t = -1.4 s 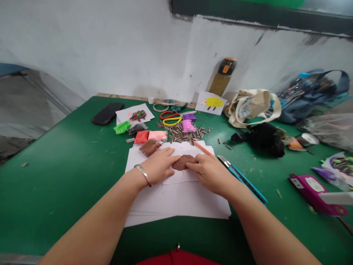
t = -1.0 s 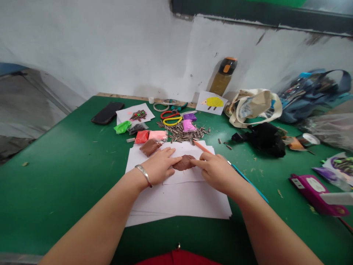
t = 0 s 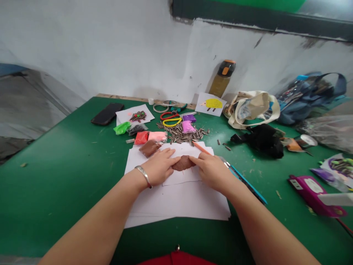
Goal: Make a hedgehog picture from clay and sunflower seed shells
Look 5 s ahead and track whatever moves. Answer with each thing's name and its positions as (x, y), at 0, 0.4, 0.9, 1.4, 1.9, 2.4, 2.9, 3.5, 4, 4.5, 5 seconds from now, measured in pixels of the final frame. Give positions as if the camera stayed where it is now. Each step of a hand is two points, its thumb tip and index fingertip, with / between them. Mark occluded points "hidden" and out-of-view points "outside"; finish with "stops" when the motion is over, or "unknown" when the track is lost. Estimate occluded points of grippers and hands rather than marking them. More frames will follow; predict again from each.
pink-purple clay packet: (188, 127) (188, 127) (188, 127) (188, 127) (188, 127) (185, 126) (181, 125) (174, 151) stops
left hand: (172, 170)/(181, 163) (172, 169)/(181, 162) (172, 169)/(180, 160) (173, 166)/(182, 160) (177, 173)/(178, 167) (176, 174)/(177, 167) (174, 152)/(176, 138) (178, 155)/(180, 149) (179, 155)/(179, 153) stops
right hand: (202, 167)/(190, 160) (202, 165)/(190, 156) (201, 166)/(190, 157) (202, 168)/(190, 160) (196, 162)/(188, 157) (194, 134)/(188, 126) (188, 131)/(185, 127) (185, 152)/(181, 147) (190, 151)/(186, 153) (188, 151)/(182, 151) (186, 153)/(183, 156)

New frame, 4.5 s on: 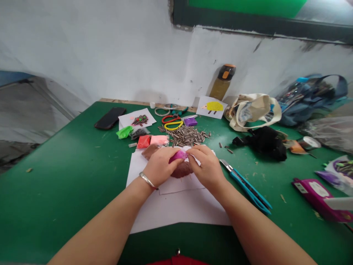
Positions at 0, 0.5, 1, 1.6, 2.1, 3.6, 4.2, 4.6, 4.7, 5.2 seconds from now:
pink-purple clay packet: (179, 156) (179, 156) (181, 155) (180, 156) (181, 159) (180, 156) (176, 153) (175, 150) stops
small pinch of pink clay: hidden hidden hidden hidden hidden hidden (195, 149) (187, 154) (184, 157) (182, 155)
left hand: (182, 158)/(182, 156) (183, 159)/(182, 157) (184, 160)/(185, 150) (181, 160)/(184, 152) (182, 162)/(183, 160) (182, 160)/(183, 157) (179, 156)/(178, 153) (182, 157)/(181, 148) (184, 159)/(184, 151) (181, 156)/(184, 158)
right hand: (191, 155)/(185, 155) (189, 157)/(186, 160) (191, 154)/(185, 150) (188, 157)/(182, 154) (187, 160)/(185, 161) (188, 154)/(186, 155) (197, 146)/(197, 145) (189, 153)/(189, 153) (186, 156)/(186, 154) (184, 157)/(183, 155)

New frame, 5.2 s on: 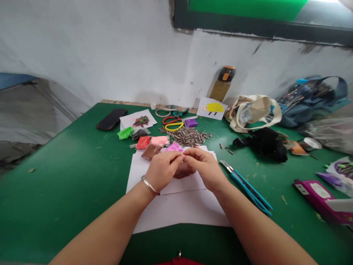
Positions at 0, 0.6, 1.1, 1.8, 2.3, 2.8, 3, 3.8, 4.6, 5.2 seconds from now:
left hand: (181, 157)/(185, 159) (186, 158)/(186, 161) (186, 155)/(184, 163) (186, 154)/(184, 163) (188, 157)/(185, 163) (187, 154)/(184, 164) (188, 156)/(184, 166) stops

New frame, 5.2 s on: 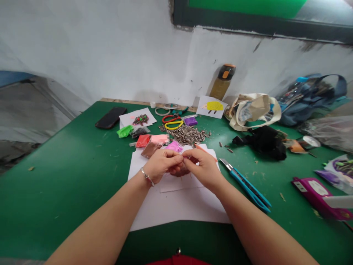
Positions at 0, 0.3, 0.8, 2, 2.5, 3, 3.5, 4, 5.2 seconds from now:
left hand: (187, 156)/(183, 163) (188, 157)/(182, 165) (187, 157)/(182, 165) (187, 159)/(182, 166) (186, 159)/(182, 165) (185, 157)/(181, 163) (186, 152)/(183, 160) (184, 151)/(181, 156) (181, 148)/(179, 154)
right hand: (186, 161)/(180, 159) (187, 161)/(183, 162) (186, 161)/(184, 161) (186, 159)/(187, 161) (187, 159)/(188, 161) (190, 156)/(191, 160) (188, 155)/(190, 160) (189, 154)/(189, 158) (189, 151)/(189, 158)

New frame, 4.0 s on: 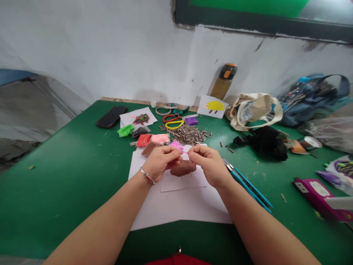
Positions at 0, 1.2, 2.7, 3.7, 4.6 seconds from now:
left hand: (185, 151)/(182, 156) (182, 147)/(180, 154) (183, 153)/(180, 155) (183, 152)/(181, 156) (190, 156)/(188, 160)

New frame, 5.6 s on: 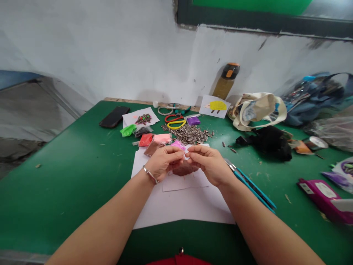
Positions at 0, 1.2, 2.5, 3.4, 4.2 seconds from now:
small pinch of pink clay: (186, 155) (189, 154) (188, 154) (188, 154) (192, 161)
left hand: (188, 154)/(185, 155) (187, 152)/(184, 157) (186, 150)/(184, 158) (186, 152)/(184, 158) (196, 163)/(195, 167)
right hand: (190, 154)/(189, 151) (191, 152)/(191, 156) (191, 152)/(190, 157) (191, 153)/(191, 158) (194, 160)/(195, 162)

